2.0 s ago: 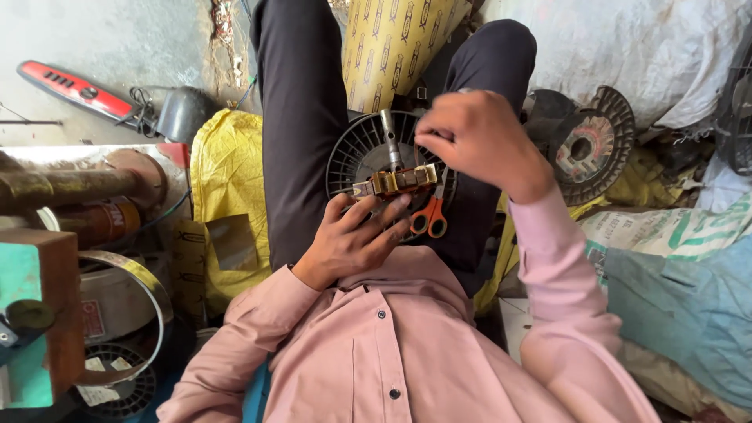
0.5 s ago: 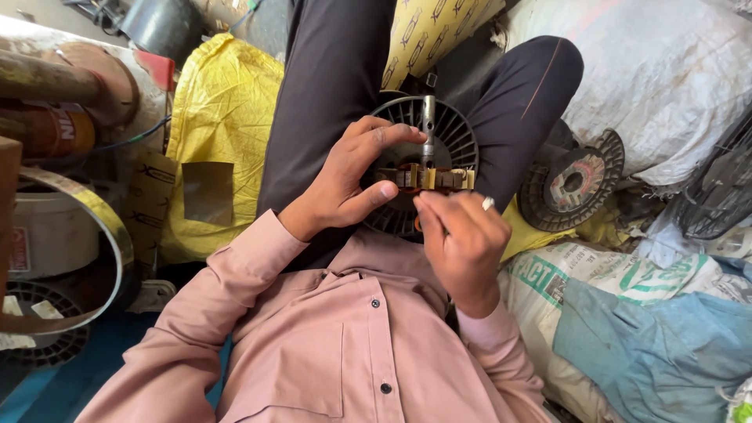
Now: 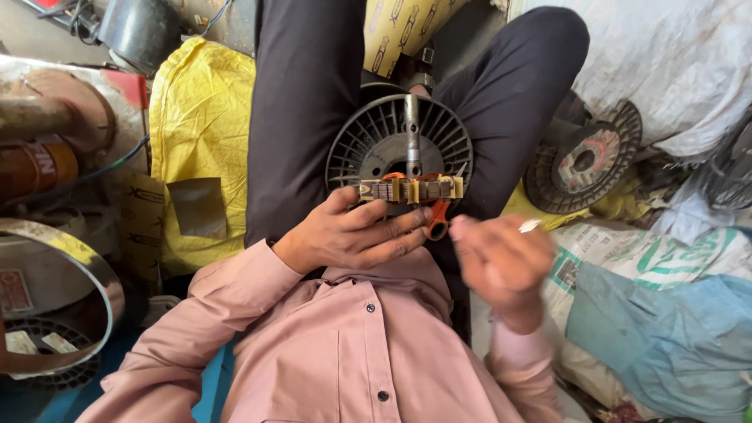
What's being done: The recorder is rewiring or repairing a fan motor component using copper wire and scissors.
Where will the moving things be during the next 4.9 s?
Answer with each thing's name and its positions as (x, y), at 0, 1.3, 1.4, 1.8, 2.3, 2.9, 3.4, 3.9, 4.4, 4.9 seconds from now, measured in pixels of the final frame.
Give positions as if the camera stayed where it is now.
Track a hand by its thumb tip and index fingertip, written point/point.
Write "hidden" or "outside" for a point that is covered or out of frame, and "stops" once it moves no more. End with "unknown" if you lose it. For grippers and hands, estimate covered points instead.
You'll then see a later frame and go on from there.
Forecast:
left hand: (403, 233)/(422, 229) (384, 187)/(405, 139) (391, 194)/(404, 145) (408, 222)/(424, 216) (394, 220)/(405, 156) (398, 216)/(404, 146) (388, 209)/(402, 153) (404, 208)/(422, 205) (414, 215)/(415, 221) (411, 207)/(413, 213)
right hand: (456, 219)/(462, 221) (415, 212)/(420, 205) (412, 208)/(419, 201) (468, 206)/(473, 209) (423, 118)/(430, 116) (409, 173)/(418, 173) (418, 214)/(421, 212) (418, 206)/(420, 205) (418, 219)/(449, 193) (408, 203)/(447, 176)

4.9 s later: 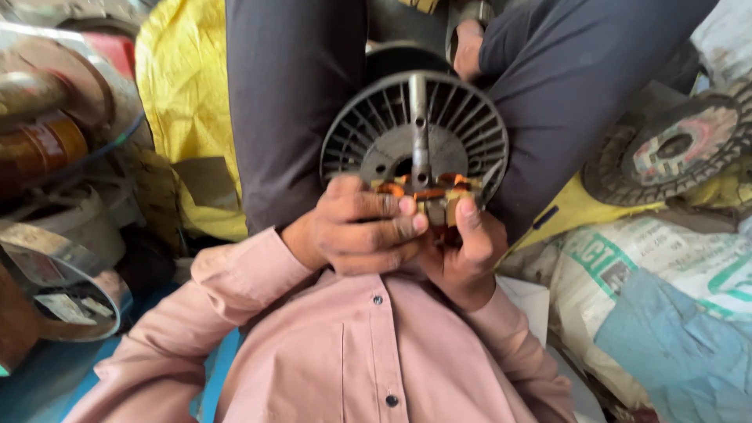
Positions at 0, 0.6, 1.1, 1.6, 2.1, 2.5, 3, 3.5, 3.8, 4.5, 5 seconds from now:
copper-wound fan stator with metal shaft: (425, 202) (428, 209) (418, 212) (424, 213) (425, 198) (420, 204) (411, 187) (401, 195) (400, 190) (398, 236) (390, 201)
left hand: (416, 231)/(418, 240) (416, 239)/(431, 246) (416, 232)/(391, 202) (399, 227)/(393, 181) (393, 205)/(404, 185) (409, 222)/(403, 185) (407, 215)/(398, 169) (400, 221)/(383, 188) (399, 248)/(424, 253) (386, 259)/(403, 191) (378, 236)/(394, 158)
right hand: (417, 217)/(464, 205) (416, 225)/(467, 211) (432, 229)/(479, 195) (449, 245)/(473, 206) (440, 235)/(462, 200) (435, 220)/(460, 175) (439, 201)/(441, 168) (436, 218)/(448, 170) (429, 266)/(438, 253) (434, 88)/(449, 82) (399, 213)/(409, 223)

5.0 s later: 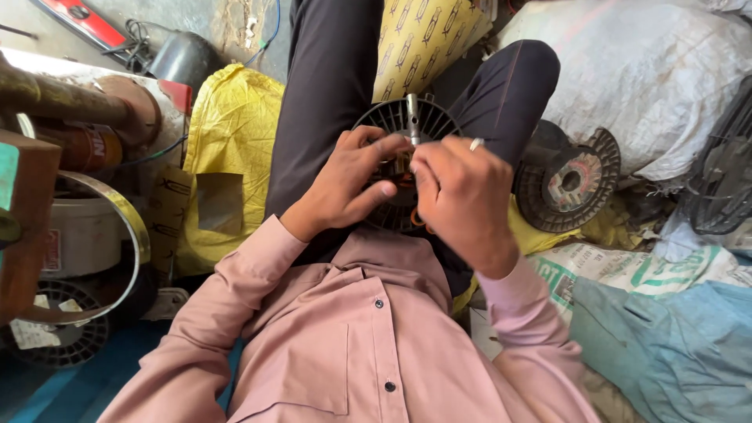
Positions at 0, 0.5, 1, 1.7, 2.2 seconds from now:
left hand: (396, 193)/(406, 142) (394, 214)/(416, 206) (396, 215)/(417, 200) (398, 197)/(402, 147) (396, 180)/(408, 133)
right hand: (415, 160)/(422, 163) (427, 210)/(427, 205) (446, 145)/(451, 144) (418, 129)/(421, 132) (414, 124)/(418, 124)

